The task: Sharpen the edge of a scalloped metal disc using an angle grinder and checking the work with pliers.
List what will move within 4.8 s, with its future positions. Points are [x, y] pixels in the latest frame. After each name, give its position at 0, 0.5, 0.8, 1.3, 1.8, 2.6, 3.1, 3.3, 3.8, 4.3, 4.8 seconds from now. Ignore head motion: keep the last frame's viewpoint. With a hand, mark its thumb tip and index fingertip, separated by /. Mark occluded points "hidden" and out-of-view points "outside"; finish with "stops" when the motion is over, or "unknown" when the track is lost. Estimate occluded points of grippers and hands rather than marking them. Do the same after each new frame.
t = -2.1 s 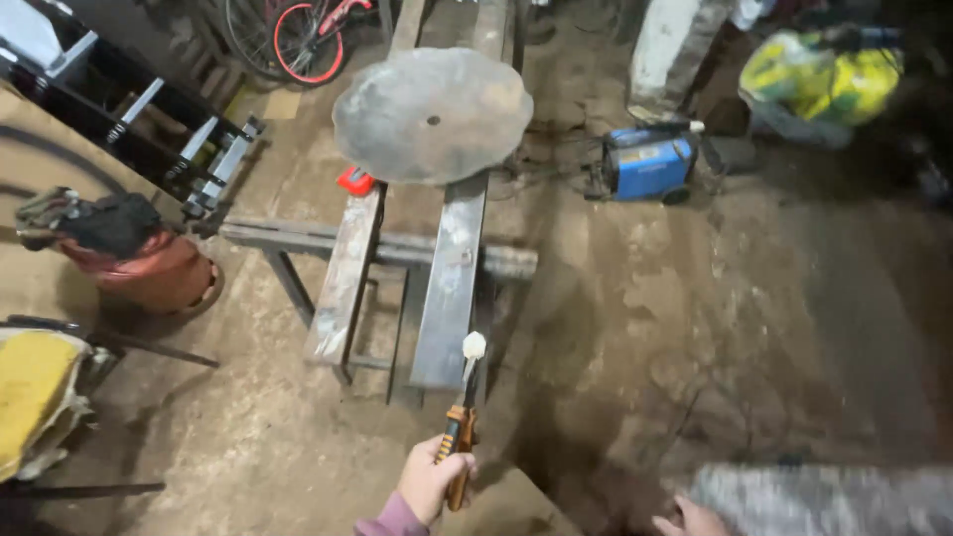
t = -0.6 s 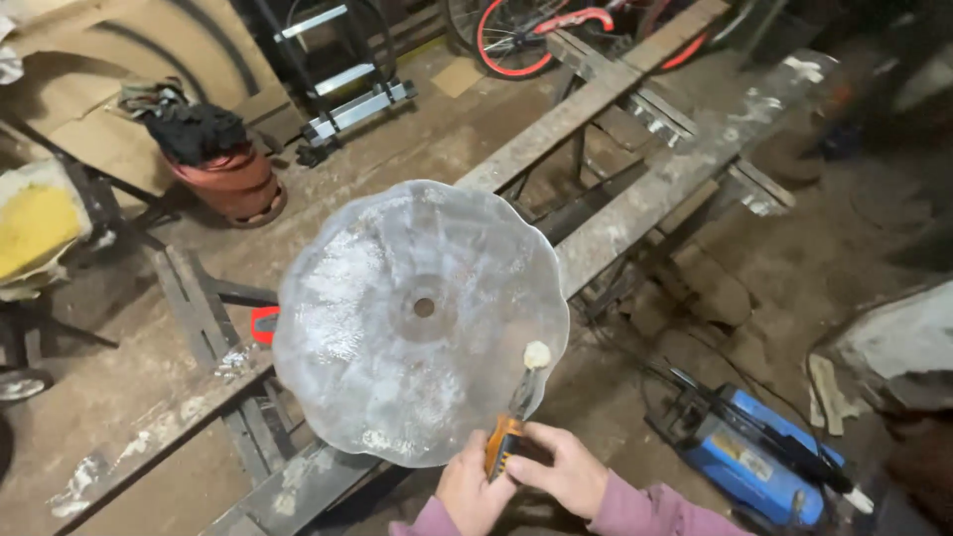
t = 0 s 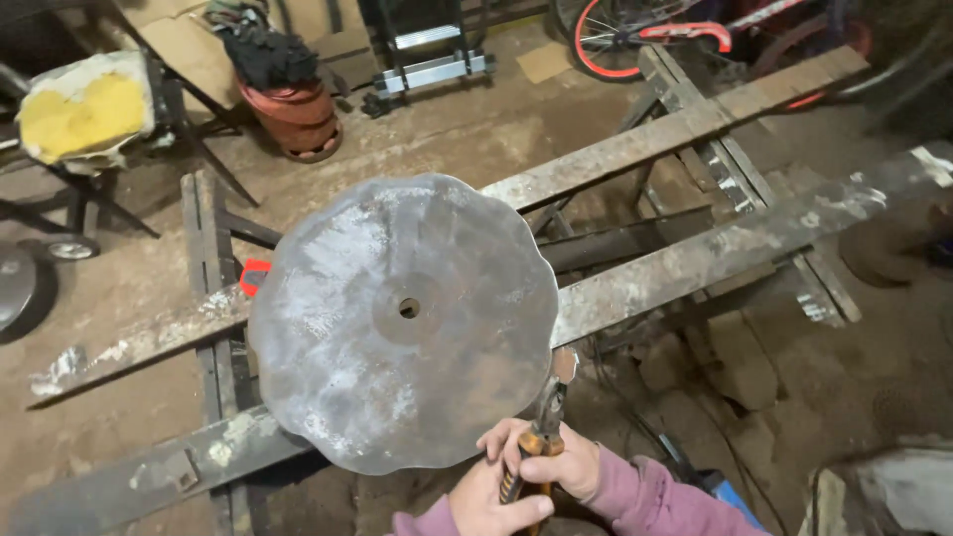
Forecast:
scalloped metal disc: [405, 320] [405, 320] [405, 320] [405, 320] [405, 320] [415, 313] [517, 307] [562, 312] [583, 312] stops
orange-handled pliers: [538, 439] [588, 389] [581, 389] [574, 374] [540, 453] [228, 382] [327, 412] [380, 410] [404, 394] stops
small round metal piece: [564, 363] [596, 326] [580, 328] [569, 311] stops
left hand: [544, 504]/[551, 450] [597, 436]/[580, 424] [592, 420]/[569, 416] [596, 410]/[578, 417] [560, 470]/[537, 464] [261, 382]/[263, 380] [366, 411]/[358, 398] [408, 415]/[399, 402] [437, 401]/[431, 395] [434, 402]/[428, 391] [436, 401]/[430, 387]
right hand: [521, 463]/[519, 463] [604, 441]/[578, 438] [622, 468]/[622, 466] [642, 445]/[655, 440] [646, 374]/[654, 373] [521, 243]/[522, 244] [631, 243]/[630, 237] [678, 258]/[676, 250] [699, 262]/[699, 260] [687, 263]/[682, 256] [690, 265]/[685, 259]

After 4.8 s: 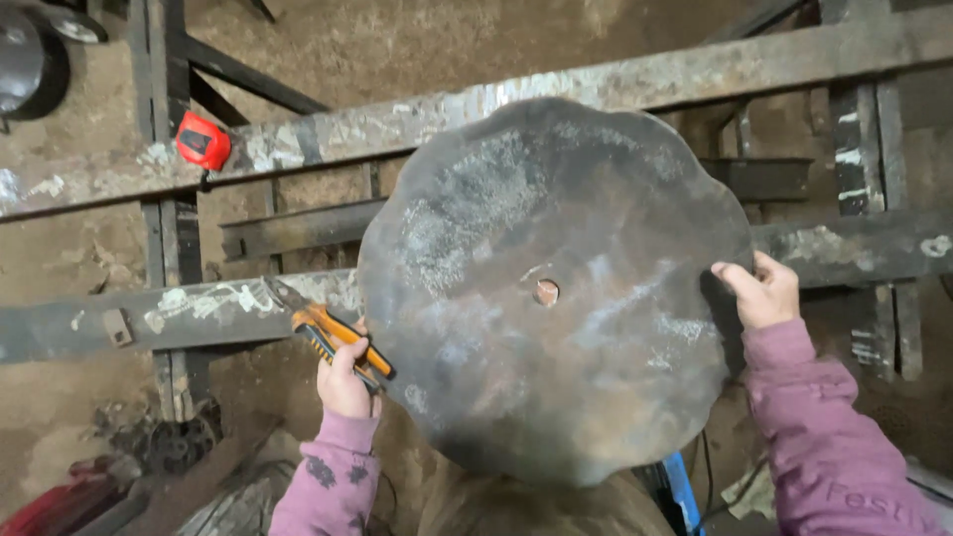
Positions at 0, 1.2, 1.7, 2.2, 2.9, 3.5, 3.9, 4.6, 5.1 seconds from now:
orange-handled pliers: [323, 328] [328, 325] [333, 316] [338, 323] [337, 318] [340, 303] [342, 294] stops
left hand: [357, 349]/[357, 330] [361, 347]/[362, 330] [371, 332]/[372, 323] [377, 336]/[376, 328] [378, 329]/[374, 320] [380, 318]/[373, 309] [380, 311]/[371, 302] stops
right hand: [721, 269]/[720, 258] [712, 267]/[716, 253] [705, 275]/[716, 263] [693, 276]/[717, 262] [685, 296]/[731, 283] [683, 295]/[728, 283] [681, 299]/[723, 286] [606, 215]/[656, 166] [561, 213]/[590, 164]

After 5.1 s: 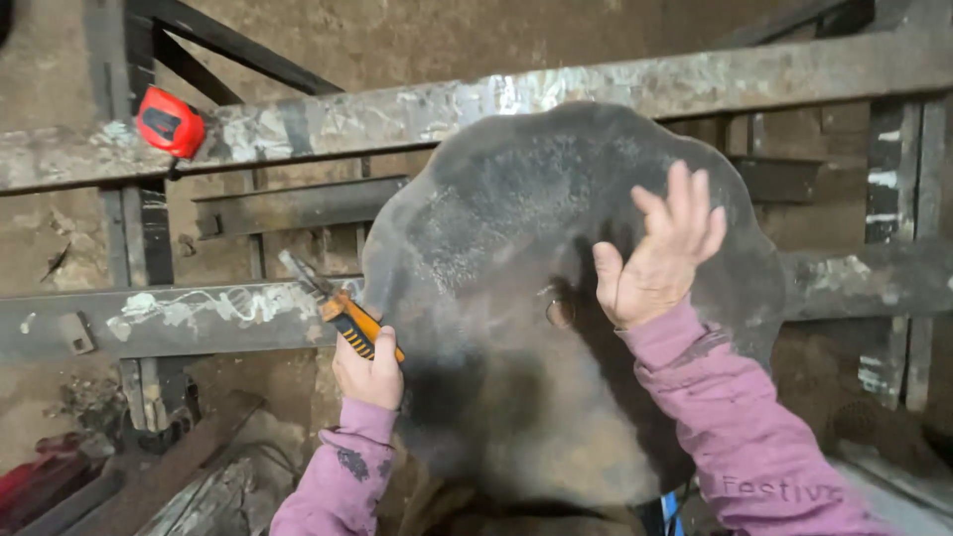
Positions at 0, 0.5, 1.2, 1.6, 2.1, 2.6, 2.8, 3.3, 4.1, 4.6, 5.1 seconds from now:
scalloped metal disc: [566, 310] [570, 310] [568, 312] [569, 318] [565, 325] [569, 320] [568, 318] [555, 316] stops
orange-handled pliers: [343, 310] [350, 296] [353, 347] [336, 354] [268, 319] [251, 323] [248, 319] hidden hidden hidden hidden
left hand: [385, 330]/[373, 316] [388, 321]/[377, 312] [395, 361]/[386, 349] [375, 374]/[363, 360] [290, 351]/[244, 344] [262, 342]/[222, 305] [266, 321]/[230, 273] [412, 198]/[393, 171] [428, 187]/[412, 179] [430, 185]/[416, 174] [435, 184]/[420, 171]
right hand: [592, 245]/[632, 196] [590, 240]/[627, 196] [578, 233]/[605, 189] [665, 302]/[711, 261] [724, 381]/[807, 364] [684, 427]/[719, 439] [681, 440]/[700, 444] [680, 437]/[691, 436] [675, 435]/[681, 435] stops

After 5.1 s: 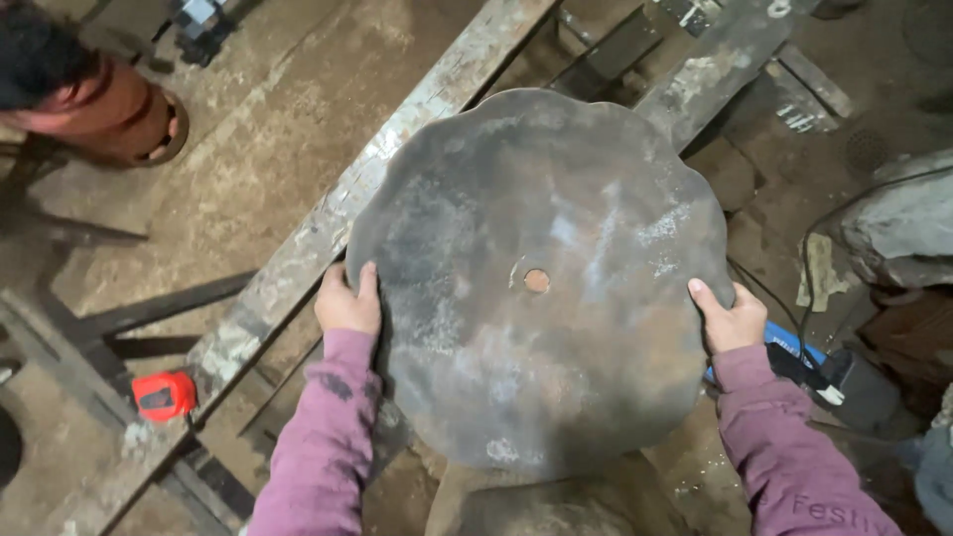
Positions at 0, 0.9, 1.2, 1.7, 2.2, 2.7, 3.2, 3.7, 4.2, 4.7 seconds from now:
left hand: [369, 262]/[353, 264] [381, 252]/[361, 257] [389, 249]/[362, 254] [387, 250]/[366, 251] [388, 254]/[367, 253] stops
right hand: [696, 285]/[703, 282] [696, 295]/[705, 290] [691, 303]/[704, 294] [700, 293]/[713, 289] [703, 282]/[715, 277] [704, 273]/[717, 270] [702, 271]/[714, 268] [704, 271]/[716, 267] [705, 273]/[718, 272] [704, 277]/[717, 275]

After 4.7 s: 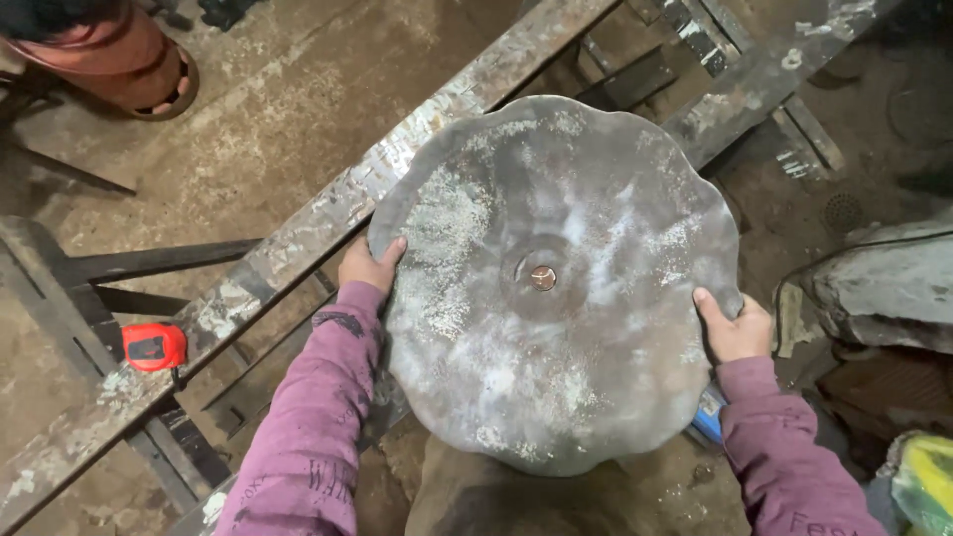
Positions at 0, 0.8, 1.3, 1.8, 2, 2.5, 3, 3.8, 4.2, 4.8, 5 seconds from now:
left hand: [404, 242]/[377, 246] [413, 346]/[362, 345] [472, 412]/[456, 407] [449, 404]/[455, 406] [445, 410]/[457, 410] [459, 418]/[466, 425] [468, 427]/[472, 429] [464, 430]/[468, 431] [468, 432]/[471, 435] [460, 410]/[464, 409] [458, 410]/[464, 408]
right hand: [699, 295]/[710, 296] [693, 284]/[690, 282] [695, 264]/[692, 264] [690, 283]/[686, 283] [693, 286]/[689, 291] [692, 290]/[687, 287] [708, 282]/[699, 285] [695, 342]/[715, 326] [688, 335]/[699, 323] [706, 261]/[683, 266] [689, 269]/[687, 266]

